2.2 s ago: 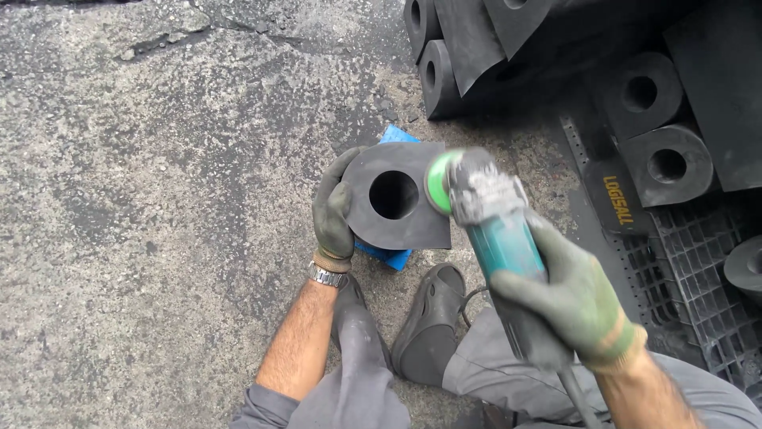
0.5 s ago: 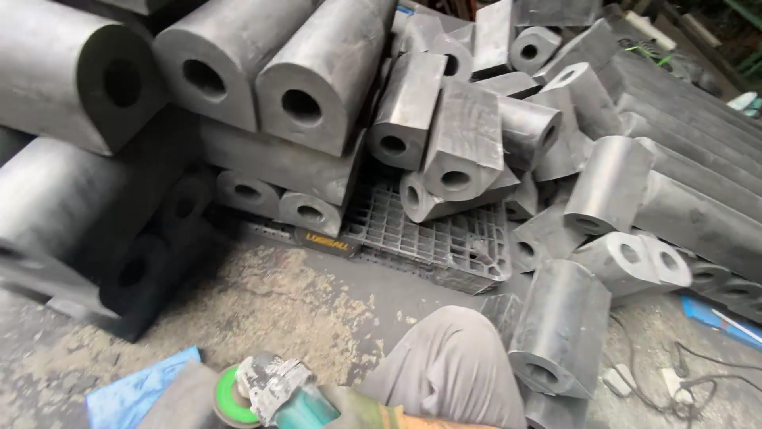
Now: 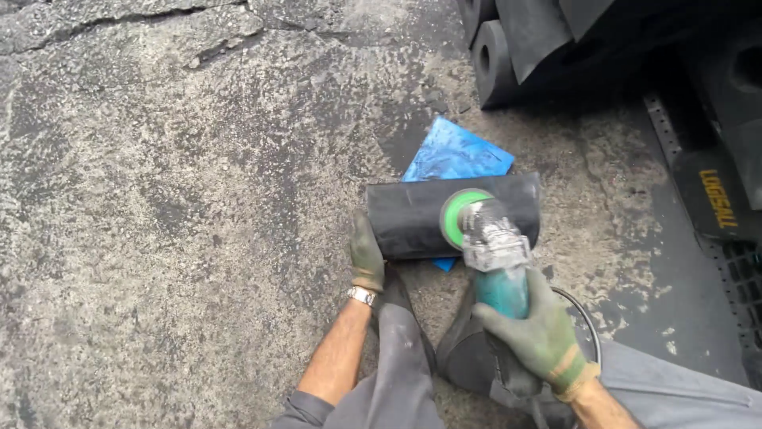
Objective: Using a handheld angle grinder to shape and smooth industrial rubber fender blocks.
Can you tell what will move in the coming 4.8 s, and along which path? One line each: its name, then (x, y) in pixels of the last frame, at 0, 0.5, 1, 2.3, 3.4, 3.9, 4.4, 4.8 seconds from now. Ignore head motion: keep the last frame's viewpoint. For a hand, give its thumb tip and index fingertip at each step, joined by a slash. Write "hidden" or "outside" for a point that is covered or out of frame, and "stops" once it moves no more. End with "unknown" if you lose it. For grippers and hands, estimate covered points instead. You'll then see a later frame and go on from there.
teal angle grinder with green disc: (500, 280) (411, 259) (363, 248) (378, 248) (547, 249) (494, 253) (647, 261) (695, 265)
black D-shaped rubber fender block: (450, 217) (467, 219) (457, 219) (452, 223) (436, 224) (433, 224) (458, 225) (442, 224)
left hand: (365, 221)/(363, 207) (367, 222)/(392, 221) (366, 245)/(390, 237) (364, 235)/(376, 230) (361, 239)/(355, 225) (359, 241)/(351, 227) (394, 230)/(390, 220) (528, 264)/(539, 250)
right hand: (480, 309)/(507, 274) (393, 285)/(423, 243) (345, 271)/(380, 233) (360, 271)/(392, 234) (524, 255)/(542, 246) (477, 266)/(500, 242) (636, 261)/(633, 258) (692, 261)/(677, 252)

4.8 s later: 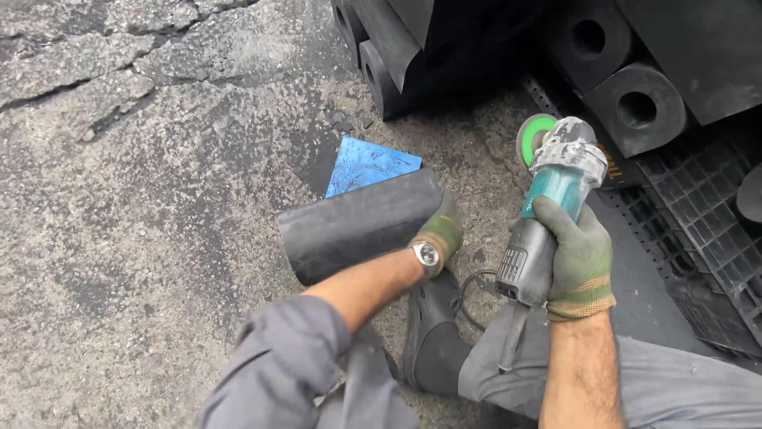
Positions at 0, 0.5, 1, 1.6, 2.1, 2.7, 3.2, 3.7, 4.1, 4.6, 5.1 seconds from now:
teal angle grinder with green disc: (551, 203) (563, 205) (494, 202) (498, 199) (522, 189) (504, 204) (506, 253) (474, 252) (476, 251) (448, 248) (405, 243)
black D-shaped rubber fender block: (361, 224) (323, 215) (220, 234) (262, 198) (356, 173) (362, 172) (355, 170) (357, 168) (357, 167) (361, 163) (368, 158)
left hand: (448, 240)/(455, 224) (366, 242)/(369, 227) (256, 222)/(221, 248) (306, 207)/(253, 214) (337, 211)/(347, 195) (382, 219)/(364, 192) (383, 217)/(341, 169) (379, 223)/(327, 153) (374, 221)/(324, 152) (373, 223)/(306, 160) (380, 212)/(305, 163)
right hand: (543, 200)/(539, 195) (554, 207)/(546, 200) (488, 206)/(484, 197) (490, 207)/(484, 196) (512, 202)/(506, 183) (489, 220)/(493, 201) (480, 277)/(509, 242) (452, 284)/(478, 244) (458, 285)/(480, 243) (427, 278)/(456, 233) (394, 280)/(416, 229)

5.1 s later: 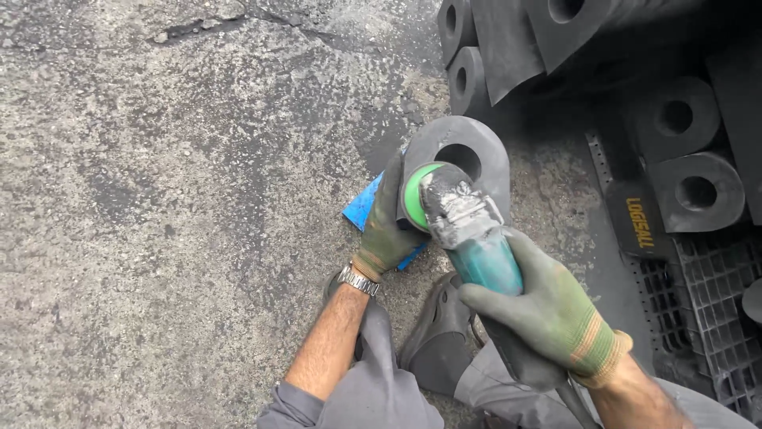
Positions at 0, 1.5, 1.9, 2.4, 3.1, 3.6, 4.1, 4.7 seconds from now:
teal angle grinder with green disc: (482, 262) (478, 237) (492, 254) (495, 281) (567, 283) (579, 294) (532, 301) (553, 296)
left hand: (440, 226)/(394, 156) (443, 227)/(394, 158) (439, 228)/(392, 162) (436, 219)/(393, 160) (433, 232)/(396, 161) (441, 179)/(437, 183) (409, 158)/(418, 145) (392, 159)/(410, 140)
right hand: (469, 294)/(489, 253) (461, 261)/(481, 227) (478, 285)/(497, 248) (478, 309)/(495, 270) (549, 310)/(564, 278) (563, 317)/(579, 279) (512, 323)/(536, 274) (531, 322)/(551, 279)

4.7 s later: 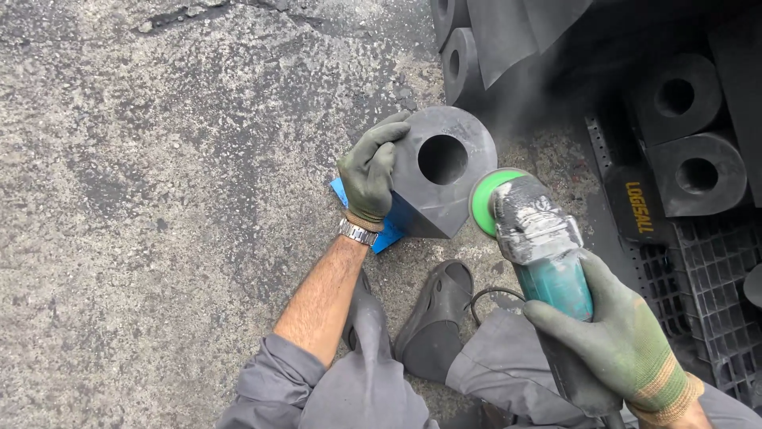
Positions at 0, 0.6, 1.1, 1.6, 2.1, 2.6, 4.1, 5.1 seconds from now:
teal angle grinder with green disc: (551, 284) (519, 291) (530, 288) (546, 288) (524, 282) (509, 274) (562, 266) (571, 272)
right hand: (528, 310)/(550, 266) (503, 320)/(522, 271) (509, 316)/(528, 263) (522, 312)/(540, 264) (504, 307)/(524, 265) (496, 303)/(509, 259) (538, 291)/(550, 254) (551, 300)/(566, 258)

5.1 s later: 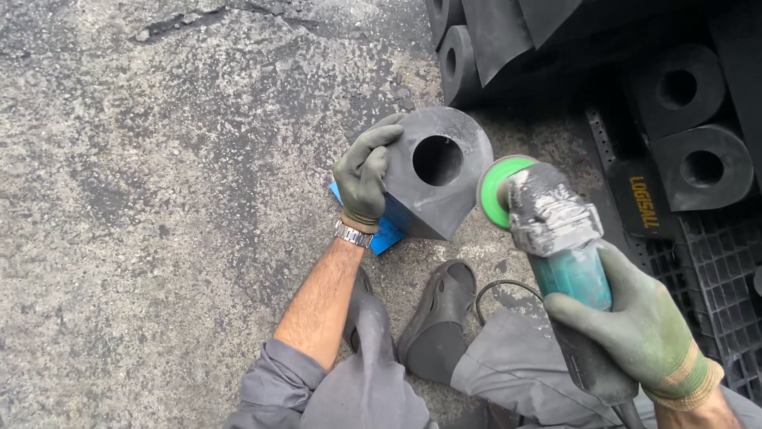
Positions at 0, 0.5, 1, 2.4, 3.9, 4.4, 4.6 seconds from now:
teal angle grinder with green disc: (569, 272) (540, 298) (542, 283) (564, 246) (589, 265) (576, 283) (567, 279)
black D-shaped rubber fender block: (433, 173) (433, 170) (432, 172) (432, 175) (431, 180) (429, 177) (422, 187)
left hand: (377, 155)/(395, 131) (379, 152)/(395, 130) (380, 152)/(396, 131) (377, 154)/(394, 131) (348, 161)/(386, 143) (419, 174)/(371, 133) (417, 183)/(411, 118)
right hand: (548, 301)/(563, 258) (525, 329)/(539, 271) (527, 314)/(542, 263) (538, 272)/(556, 236) (568, 288)/(580, 251) (563, 310)/(579, 274) (546, 303)/(566, 261)

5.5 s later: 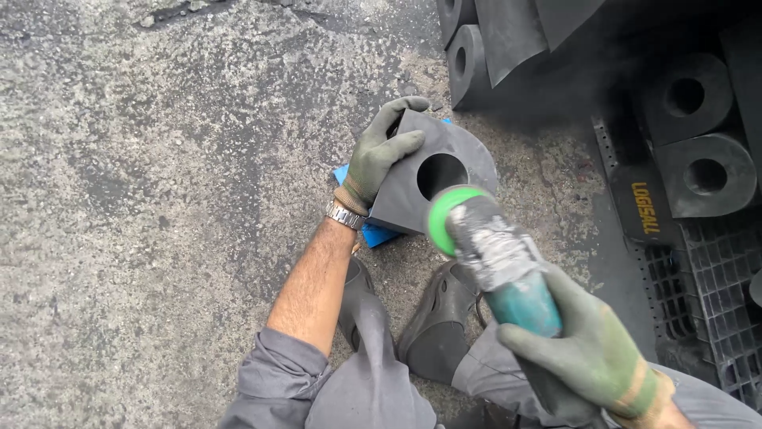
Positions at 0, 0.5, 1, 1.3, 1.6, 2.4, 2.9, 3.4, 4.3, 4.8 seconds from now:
teal angle grinder with green disc: (518, 300) (520, 296) (523, 291) (554, 270) (536, 280) (527, 310) (552, 304) (553, 291) (528, 289) (535, 274)
black D-shaped rubber fender block: (431, 176) (431, 177) (439, 179) (434, 180) (433, 181) (430, 182) (428, 180) (417, 182) stops
left hand: (416, 136)/(423, 102) (413, 145)/(414, 99) (399, 187)/(406, 164) (391, 196)/(401, 172) (389, 198)/(394, 167) (381, 196)/(390, 165) (380, 194)/(389, 165) (362, 165)/(388, 147) stops
right hand: (505, 330)/(520, 271) (512, 328)/(524, 274) (511, 320)/(524, 269) (532, 299)/(548, 264) (515, 304)/(530, 266) (515, 333)/(529, 282) (537, 329)/(549, 284) (540, 317)/(554, 277) (512, 313)/(524, 261) (520, 304)/(527, 265)

